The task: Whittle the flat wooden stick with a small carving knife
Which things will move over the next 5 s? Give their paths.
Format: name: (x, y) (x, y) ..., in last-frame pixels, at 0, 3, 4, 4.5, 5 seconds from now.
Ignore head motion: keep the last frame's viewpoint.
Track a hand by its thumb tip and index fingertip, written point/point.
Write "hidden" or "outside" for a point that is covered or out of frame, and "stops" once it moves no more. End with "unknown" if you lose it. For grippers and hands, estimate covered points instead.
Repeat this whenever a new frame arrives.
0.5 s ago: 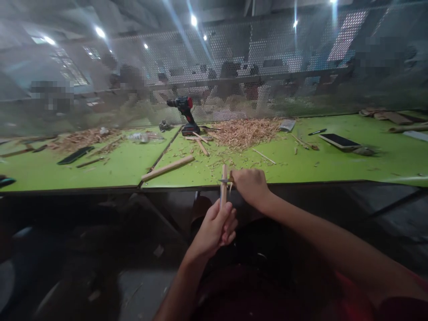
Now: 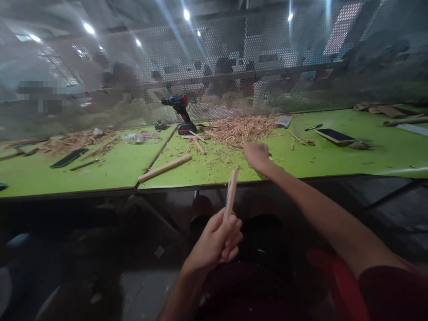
flat wooden stick with blue marks: (230, 198) (238, 206) (236, 204) (229, 193) (231, 201)
small carving knife: hidden hidden (261, 162) (235, 203) hidden
left hand: (235, 211)/(228, 223) (245, 219)/(236, 229) (250, 215)/(237, 222) (236, 209)/(231, 219) (242, 214)/(232, 228)

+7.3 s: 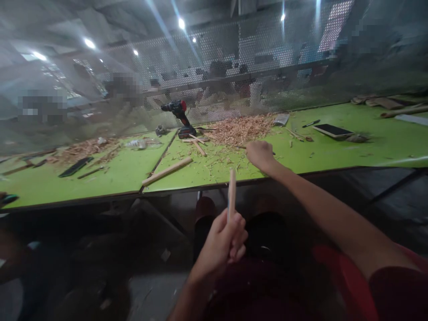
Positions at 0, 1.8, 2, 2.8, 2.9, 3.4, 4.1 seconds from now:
flat wooden stick with blue marks: (231, 198) (227, 193) (252, 210) (212, 203) (224, 213) (228, 193) (223, 187)
small carving knife: hidden (233, 194) (255, 156) (260, 200) (268, 188) (254, 155) (231, 205)
left hand: (244, 212)/(236, 225) (243, 201)/(232, 213) (260, 219)/(249, 230) (237, 202)/(228, 201) (247, 227)/(237, 204) (246, 215)/(231, 222) (243, 209)/(233, 221)
right hand: (249, 149)/(250, 152) (239, 184)/(236, 188) (251, 159)/(249, 164) (238, 200)/(238, 207) (246, 191)/(247, 198) (239, 157)/(243, 165) (236, 196)/(235, 199)

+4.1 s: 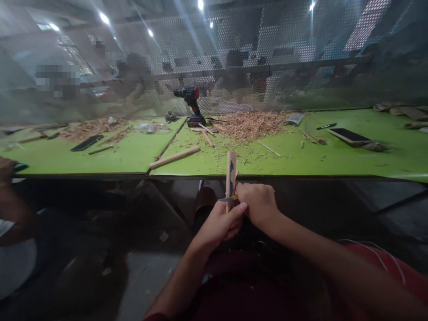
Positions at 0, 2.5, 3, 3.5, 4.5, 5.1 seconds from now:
flat wooden stick with blue marks: (231, 179) (237, 181) (231, 177) (240, 185) (238, 178) (229, 183)
small carving knife: (235, 198) (244, 189) (237, 179) (268, 142) (245, 183) (255, 182)
left hand: (250, 202)/(237, 213) (254, 197)/(242, 204) (241, 189)/(235, 197) (254, 200)/(242, 210) (245, 192)/(242, 197) (240, 196)/(228, 205)
right hand: (242, 190)/(239, 193) (251, 186)/(248, 190) (245, 173)/(241, 178) (264, 144)/(270, 152) (250, 185)/(246, 186) (251, 186)/(260, 192)

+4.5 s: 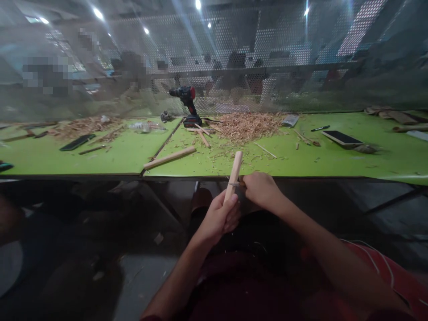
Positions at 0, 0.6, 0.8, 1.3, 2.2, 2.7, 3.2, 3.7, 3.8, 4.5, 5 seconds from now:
flat wooden stick with blue marks: (233, 179) (224, 184) (222, 185) (216, 185) (223, 190) (226, 185) (218, 180) (226, 182) (226, 182) (237, 185) (228, 189)
small carving knife: (240, 185) (250, 183) (244, 190) (235, 210) (250, 204) (233, 195) (225, 180) (241, 173) (236, 191) (252, 162) (253, 173)
left hand: (240, 194)/(237, 198) (234, 198)/(223, 207) (233, 196)/(222, 205) (230, 199)/(225, 201) (233, 204)/(228, 207) (231, 201)/(228, 213) (232, 189)/(221, 200) (237, 196)/(229, 208) (236, 197)/(230, 208) (246, 204)/(237, 216) (218, 189)/(222, 213)
right hand: (245, 186)/(242, 187) (246, 187)/(255, 193) (239, 193)/(251, 196) (223, 225)/(241, 220) (238, 203)/(253, 211) (238, 188)/(238, 195) (229, 170)/(228, 174) (242, 172)/(242, 177) (239, 185)/(237, 189) (248, 160)/(249, 168) (235, 175)/(247, 185)

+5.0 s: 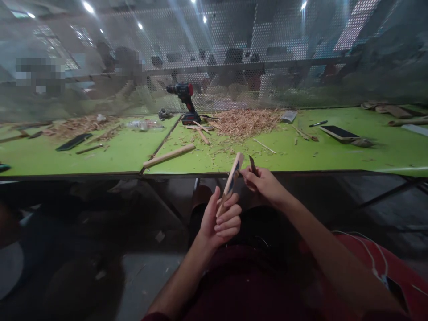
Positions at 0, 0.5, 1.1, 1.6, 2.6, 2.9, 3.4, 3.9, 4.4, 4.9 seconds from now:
flat wooden stick with blue marks: (229, 184) (167, 193) (176, 217) (191, 159) (230, 141) stops
small carving knife: (253, 168) (244, 223) (270, 243) (273, 158) (248, 127) (248, 128) (246, 131) (247, 129) (247, 133) (246, 136)
thin wood shaving: hidden hidden hidden (260, 164) (235, 130) (236, 131) (234, 133) (234, 136) (235, 134) (238, 136)
left hand: (220, 184)/(224, 208) (181, 200)/(176, 212) (189, 226)/(180, 246) (192, 171)/(186, 181) (231, 130)/(231, 133) (229, 132)/(231, 134) (227, 135)/(229, 136) (229, 135)/(231, 134) (228, 137)/(228, 139) (226, 134)/(224, 135)
right hand: (236, 170)/(248, 180) (240, 229)/(239, 231) (261, 241)/(264, 246) (257, 164)/(258, 166) (237, 129)/(239, 132) (237, 129)/(240, 135) (236, 131)/(237, 134) (237, 131)/(238, 135) (236, 133)/(236, 135) (237, 137)/(235, 137)

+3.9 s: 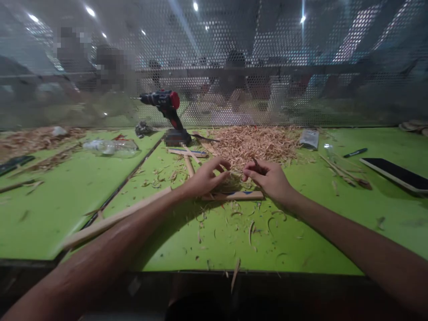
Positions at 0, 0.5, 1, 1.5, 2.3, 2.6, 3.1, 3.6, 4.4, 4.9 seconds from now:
small carving knife: (259, 168) (258, 174) (256, 177) (253, 182) (254, 179) (257, 176) (254, 179) (253, 180) (259, 175) (258, 176)
thin wood shaving: (236, 174) (239, 172) (242, 176) (240, 183) (242, 177) (245, 173) (243, 178) (242, 178) (241, 171) (240, 172)
left hand: (229, 172)/(231, 169) (227, 174)/(227, 175) (225, 168)/(222, 169) (225, 168)/(222, 170) (224, 170)/(221, 170) (225, 171)/(223, 171) stops
right hand: (242, 170)/(242, 175) (241, 173)/(240, 175) (242, 178)/(238, 176) (239, 183)/(234, 182) (242, 179)/(236, 178) (244, 177)/(239, 174) (241, 179)/(238, 181) (242, 179)/(237, 180) (245, 173)/(241, 174) (245, 176)/(240, 174)

